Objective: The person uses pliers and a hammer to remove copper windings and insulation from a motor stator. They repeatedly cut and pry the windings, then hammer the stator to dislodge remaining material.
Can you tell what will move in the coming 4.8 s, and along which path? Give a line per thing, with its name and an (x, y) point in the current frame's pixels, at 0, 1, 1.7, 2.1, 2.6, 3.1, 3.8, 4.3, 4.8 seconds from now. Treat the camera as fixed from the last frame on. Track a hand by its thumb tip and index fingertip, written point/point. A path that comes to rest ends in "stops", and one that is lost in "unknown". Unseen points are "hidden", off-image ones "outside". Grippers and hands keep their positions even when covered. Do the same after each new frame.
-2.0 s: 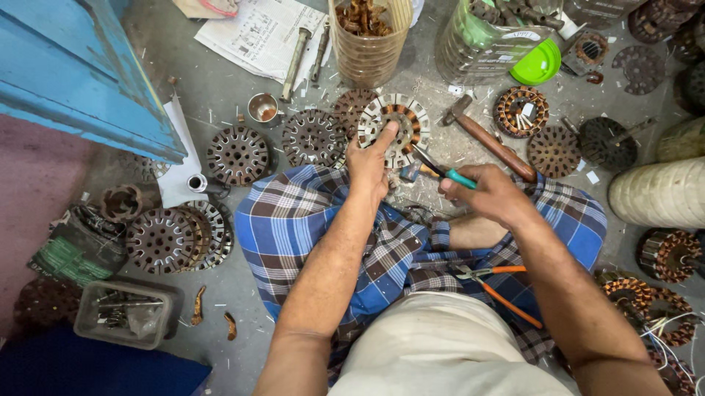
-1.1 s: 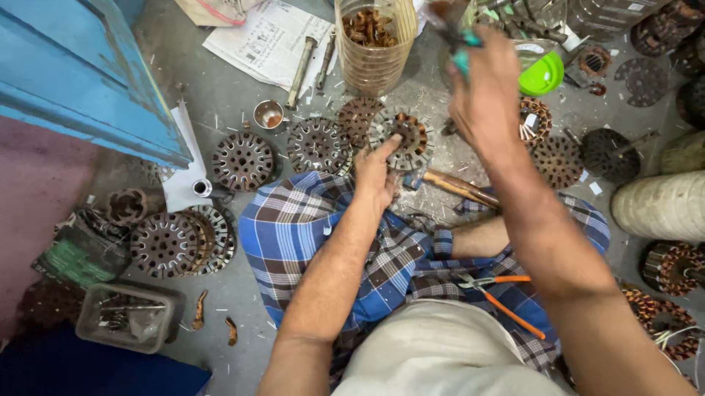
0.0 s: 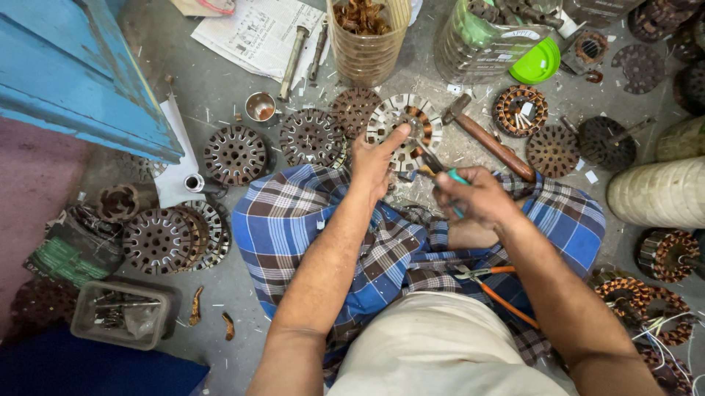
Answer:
round slotted motor stator with white insulation: (403, 131) (391, 127) (401, 132) (417, 134) (403, 134) (399, 133) (396, 134) stops
teal-handled pliers: (445, 174) (458, 115) (459, 174) (450, 169) (523, 92) (452, 101) (432, 61) (429, 20) (453, 71)
copper winding piece: hidden hidden (420, 146) (428, 132) (517, 47) hidden hidden hidden hidden
copper winding piece: hidden hidden hidden hidden hidden (429, 87) (419, 40) (386, 26) hidden
left hand: (406, 129)/(401, 118) (392, 126)/(385, 117) (400, 128)/(388, 121) (409, 128)/(390, 127) (395, 126)/(388, 127) (399, 132)/(386, 121) (397, 132)/(383, 122) (397, 130)/(383, 119) (394, 127)/(379, 115)
right hand: (440, 178)/(441, 195) (448, 132)/(451, 132) (455, 190)/(461, 194) (441, 175)/(443, 193) (494, 87)/(493, 82) (446, 115)/(445, 118) (440, 83)/(443, 69) (438, 43)/(443, 35) (457, 97)/(459, 92)

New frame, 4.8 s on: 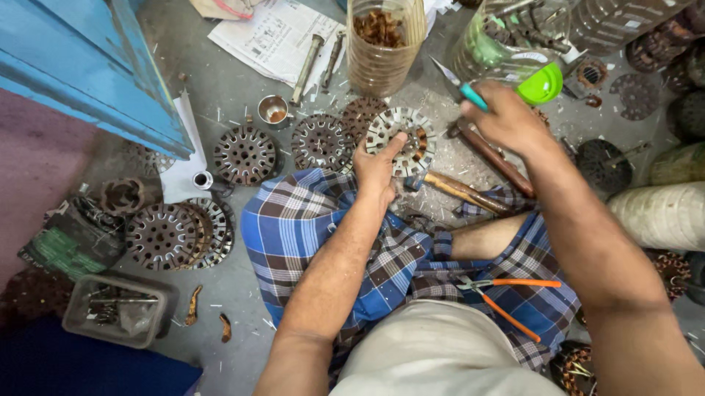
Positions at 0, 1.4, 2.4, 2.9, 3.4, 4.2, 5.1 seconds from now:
teal-handled pliers: (464, 89) (508, 121) (454, 184) (472, 192) (449, 91) (454, 184) (443, 74)
copper winding piece: (421, 143) (507, 70) hidden hidden hidden hidden hidden
copper winding piece: hidden hidden (426, 152) (454, 157) hidden hidden hidden
right hand: (466, 114)/(468, 110) (490, 123)/(497, 119) (451, 194)/(449, 199) (449, 201)/(453, 184) (445, 101)/(451, 99) (450, 194)/(452, 199) (444, 80)/(454, 79)

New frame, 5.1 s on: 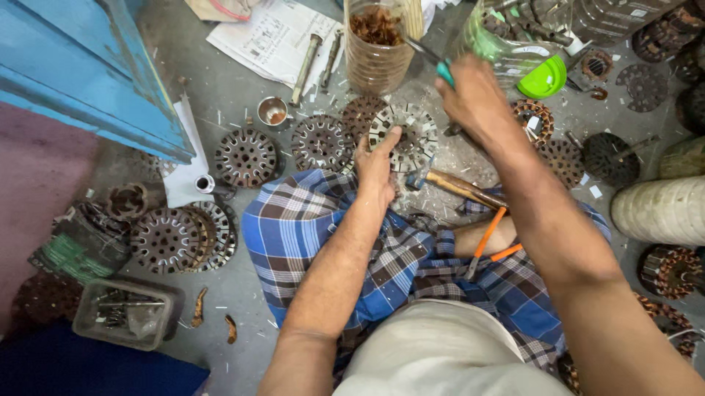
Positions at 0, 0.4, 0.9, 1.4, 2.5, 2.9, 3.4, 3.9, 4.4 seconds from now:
round slotted motor stator with white insulation: (403, 136) (403, 129) (407, 123) (412, 124) (410, 136) (413, 139) (410, 135) (432, 137) (377, 139)
teal-handled pliers: (439, 67) (463, 170) (475, 164) (472, 149) (449, 156) (446, 212) (441, 217) stops
left hand: (396, 129)/(384, 121) (373, 115)/(369, 121) (383, 118)/(387, 117) (390, 120)/(391, 116) (387, 120)/(387, 121) (380, 122)/(388, 121) (383, 124)/(394, 111) (412, 140)/(408, 127) (373, 133)/(364, 128)
right hand: (440, 73)/(451, 72) (459, 187)/(459, 186) (451, 167)/(470, 166) (452, 155)/(468, 154) (448, 176)/(463, 165) (444, 210)/(449, 196) (438, 171)/(437, 148) (449, 177)/(431, 161) (448, 192)/(449, 172)

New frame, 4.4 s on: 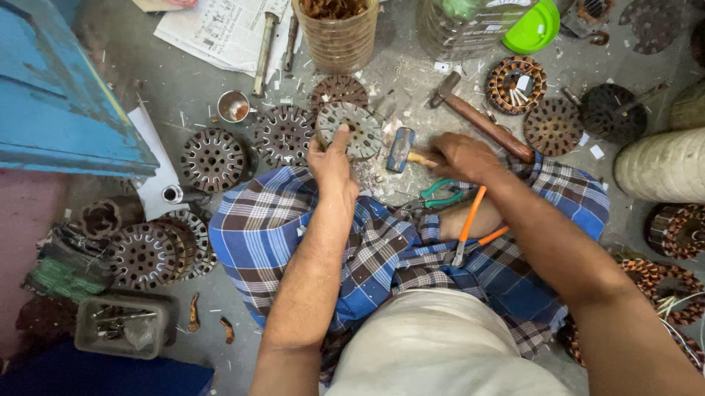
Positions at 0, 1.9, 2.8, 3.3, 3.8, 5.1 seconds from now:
round slotted motor stator with white insulation: (349, 131) (424, 82) (423, 76) (419, 77) (417, 79) (413, 144)
blue-headed hammer with light wooden handle: (435, 162) (453, 75) (457, 61) (443, 81) (462, 97) (472, 125)
left hand: (343, 126)/(335, 120) (432, 115)/(389, 49) (430, 111)/(394, 48) (427, 112)/(394, 52) (426, 112)/(395, 48) (392, 139)/(389, 126)
right hand: (435, 177)/(435, 155) (454, 77)/(459, 48) (450, 73)/(457, 44) (441, 88)/(445, 67) (460, 105)/(465, 78) (435, 149)/(433, 123)

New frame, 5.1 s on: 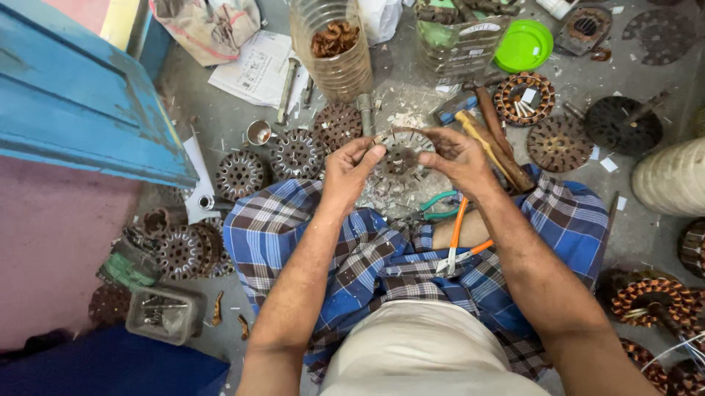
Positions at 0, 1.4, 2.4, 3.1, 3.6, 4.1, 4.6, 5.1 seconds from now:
round slotted motor stator with white insulation: (401, 155) (398, 158) (409, 160) (404, 168) (395, 167) (402, 171) (395, 165) (395, 175)
left hand: (379, 151)/(379, 139) (391, 155)/(393, 146) (390, 151)/(389, 142) (389, 151)/(396, 151) (382, 150)/(386, 142) (393, 156)/(387, 147) (377, 144)/(380, 141) (388, 155)/(384, 153)
right hand: (422, 159)/(422, 134) (406, 163)/(404, 147) (420, 145)/(419, 130) (413, 149)/(413, 129) (413, 148)/(409, 137) (412, 157)/(413, 135) (417, 156)/(416, 144) (430, 140)/(430, 132)

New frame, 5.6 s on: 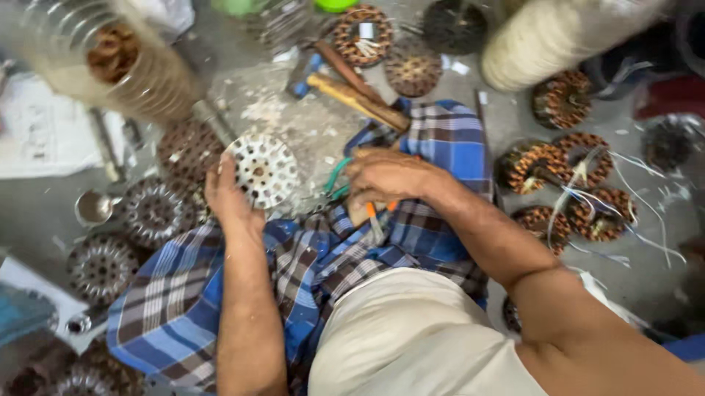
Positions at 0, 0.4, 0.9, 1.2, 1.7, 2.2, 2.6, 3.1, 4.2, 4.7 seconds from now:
round slotted motor stator with white insulation: (260, 171) (274, 180) (282, 171) (288, 176) (269, 167) (268, 170) (266, 174) (268, 170) (266, 172) (274, 164)
orange-handled cutters: (377, 211) (488, 86) (481, 85) (462, 104) stops
left hand: (228, 158)/(230, 154) (257, 159)/(248, 163) (272, 157)/(264, 154) (279, 163)/(277, 162) (265, 167)/(254, 155) (249, 173)/(244, 164) (248, 173)/(237, 155) (253, 170)/(262, 161) (247, 173)/(259, 164) (259, 166)/(269, 153)
right hand: (358, 210)/(360, 201) (514, 33)/(510, 40) (475, 88)/(492, 78) (429, 76)/(431, 56) (292, 178)/(277, 157) (290, 153)/(290, 140) (285, 163)/(283, 140) (289, 151)/(284, 135) (291, 157)/(282, 136) (305, 148)/(291, 124)

